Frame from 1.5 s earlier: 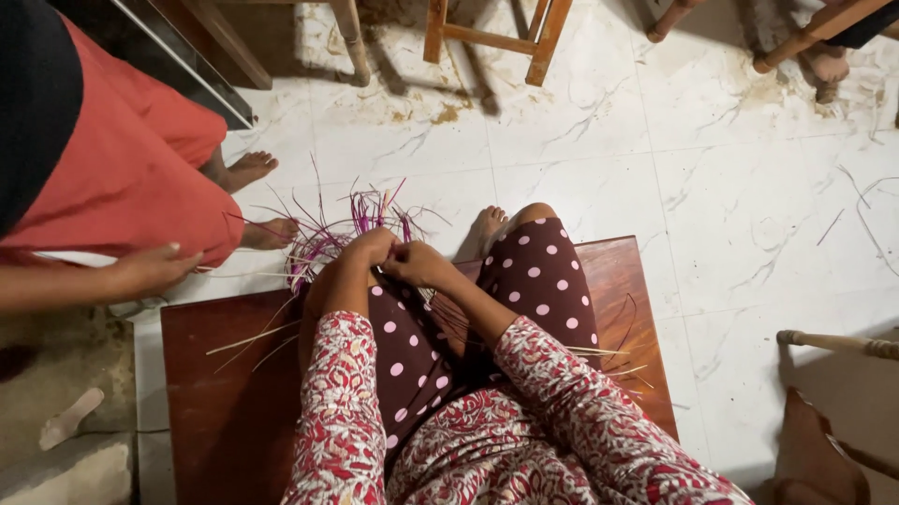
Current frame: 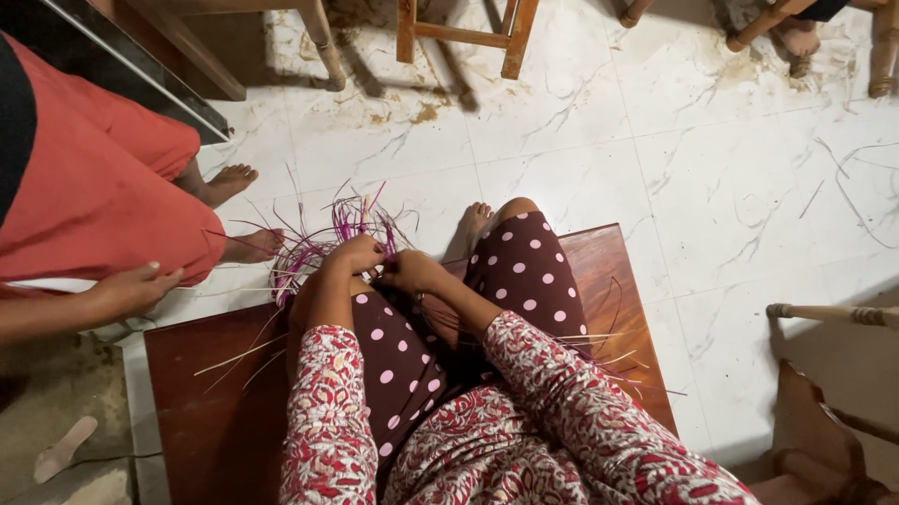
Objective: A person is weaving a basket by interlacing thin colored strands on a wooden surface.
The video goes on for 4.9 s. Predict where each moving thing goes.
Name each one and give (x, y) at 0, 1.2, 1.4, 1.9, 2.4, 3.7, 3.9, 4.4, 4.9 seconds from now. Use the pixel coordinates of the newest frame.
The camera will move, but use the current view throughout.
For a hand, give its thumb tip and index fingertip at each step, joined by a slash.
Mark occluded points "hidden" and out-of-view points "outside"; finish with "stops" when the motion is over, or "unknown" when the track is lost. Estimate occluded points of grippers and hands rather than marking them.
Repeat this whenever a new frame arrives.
right hand: (380, 280)/(386, 279) (387, 256)/(398, 257) (388, 254)/(394, 249) (386, 268)/(398, 270) (393, 249)/(399, 255) (402, 268)/(413, 271) (393, 271)/(403, 276) (392, 258)/(401, 263) (388, 250)/(399, 247)

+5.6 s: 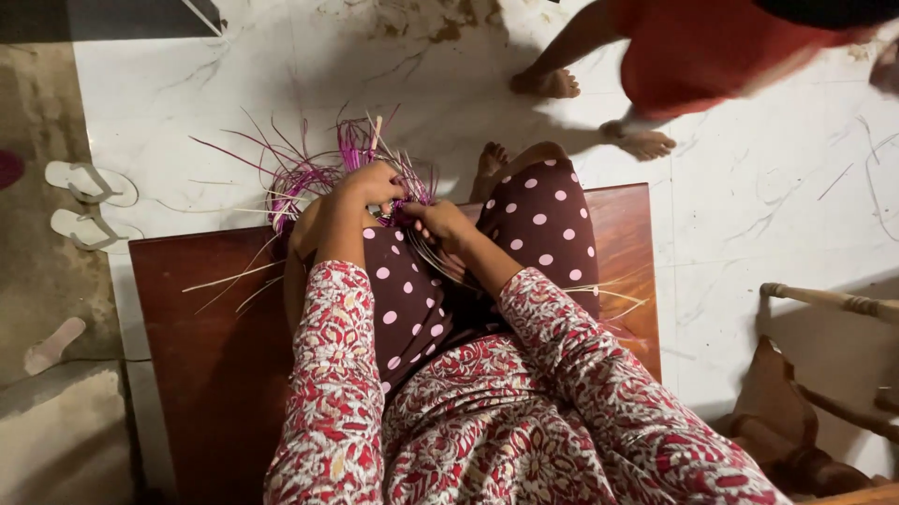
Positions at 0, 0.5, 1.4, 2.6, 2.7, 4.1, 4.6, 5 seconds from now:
right hand: (401, 209)/(408, 221) (405, 201)/(412, 195) (414, 191)/(418, 200) (419, 209)/(432, 213) (413, 205)/(427, 207) (419, 203)/(427, 205) (416, 186)/(419, 182) (405, 189)/(411, 186)

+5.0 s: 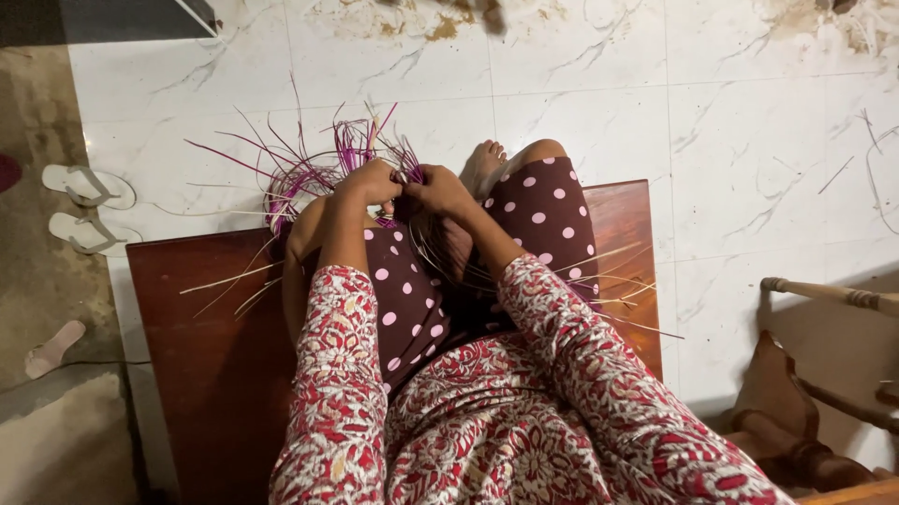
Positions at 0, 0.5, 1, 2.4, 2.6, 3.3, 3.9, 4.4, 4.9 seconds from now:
right hand: (404, 189)/(409, 186) (388, 206)/(400, 218) (407, 195)/(412, 202) (404, 186)/(410, 189) (398, 202)/(409, 211) (409, 204)/(422, 209) (396, 176)/(403, 179) (407, 181)/(416, 181) (412, 205)/(422, 198)

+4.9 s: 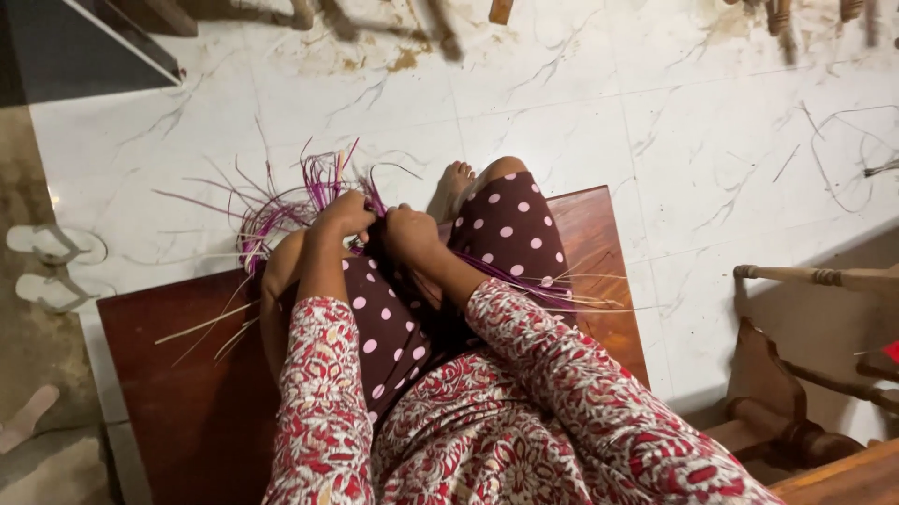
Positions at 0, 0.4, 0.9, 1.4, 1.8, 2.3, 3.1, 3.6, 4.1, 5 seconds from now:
left hand: (378, 219)/(371, 233) (380, 220)/(377, 227) (379, 215)/(378, 223) stops
right hand: (385, 229)/(395, 221) (383, 220)/(390, 223) (377, 200)/(385, 197) (379, 205)/(388, 199) (378, 228)/(388, 232) (398, 231)/(406, 234) (389, 204)/(391, 198) (375, 224)/(389, 226) (387, 237)/(394, 250) (388, 211)/(395, 216)

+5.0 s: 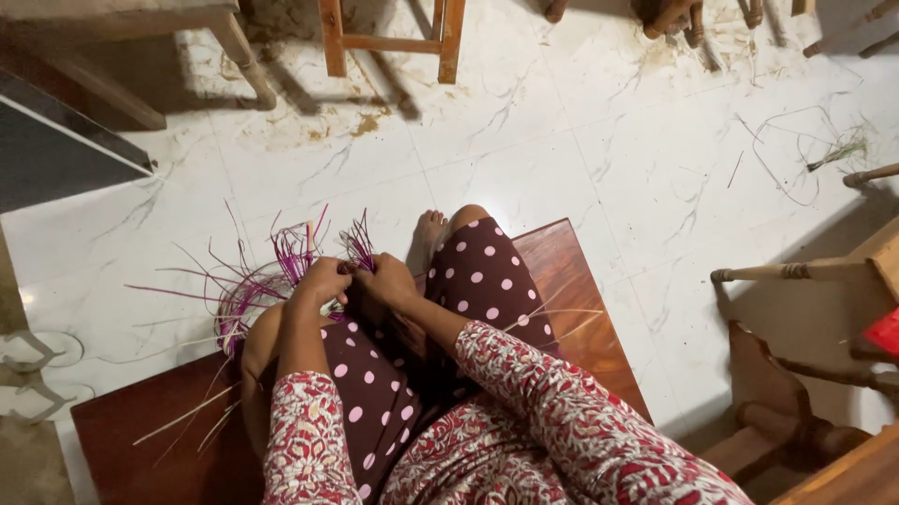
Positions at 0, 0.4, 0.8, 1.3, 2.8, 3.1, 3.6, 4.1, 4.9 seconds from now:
left hand: (352, 281)/(356, 284) (351, 278)/(351, 286) (356, 282)/(354, 290) (358, 277)/(356, 289) (358, 281)/(359, 283) (339, 267)/(351, 266) (344, 256)/(345, 248) (299, 236)/(297, 230) (275, 229)/(231, 206)
right hand: (356, 275)/(364, 277) (343, 274)/(351, 269) (356, 265)/(368, 273) (352, 271)/(360, 268) (360, 269)/(363, 275) (345, 265)/(359, 238) (356, 279)/(357, 276) (427, 329)/(417, 324) (456, 332)/(453, 334)

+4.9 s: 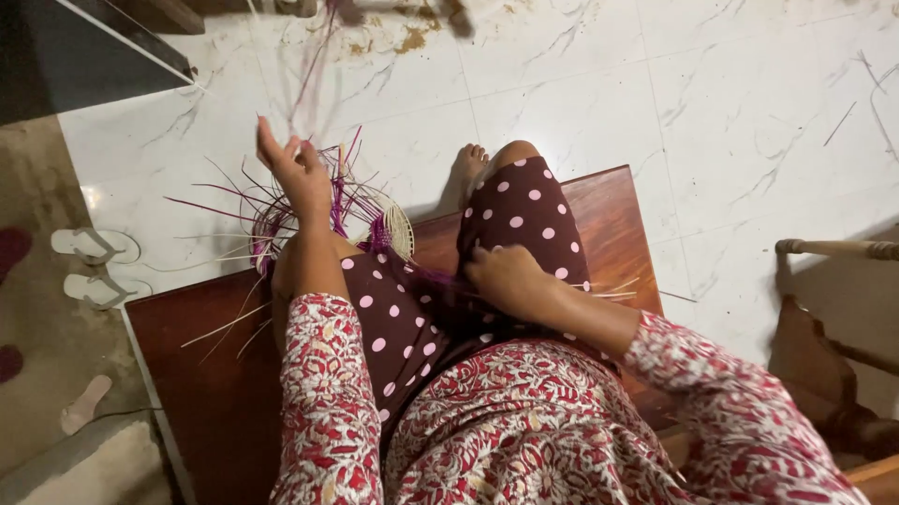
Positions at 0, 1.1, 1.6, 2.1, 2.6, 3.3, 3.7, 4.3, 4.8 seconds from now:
left hand: (305, 147)/(260, 117) (381, 189)/(375, 193) (360, 173)/(370, 162) (443, 245)/(439, 251) (398, 180)/(405, 202) (394, 187)/(382, 196) (375, 202)/(371, 208) (377, 214)/(376, 219) (378, 203)/(376, 200)
right hand: (485, 276)/(482, 278) (385, 194)/(389, 208) (409, 132)/(412, 145) (401, 182)/(400, 189) (380, 206)/(382, 211) (396, 193)/(396, 202) (377, 196)/(374, 203) (382, 207)/(388, 216) (391, 218)/(388, 217)

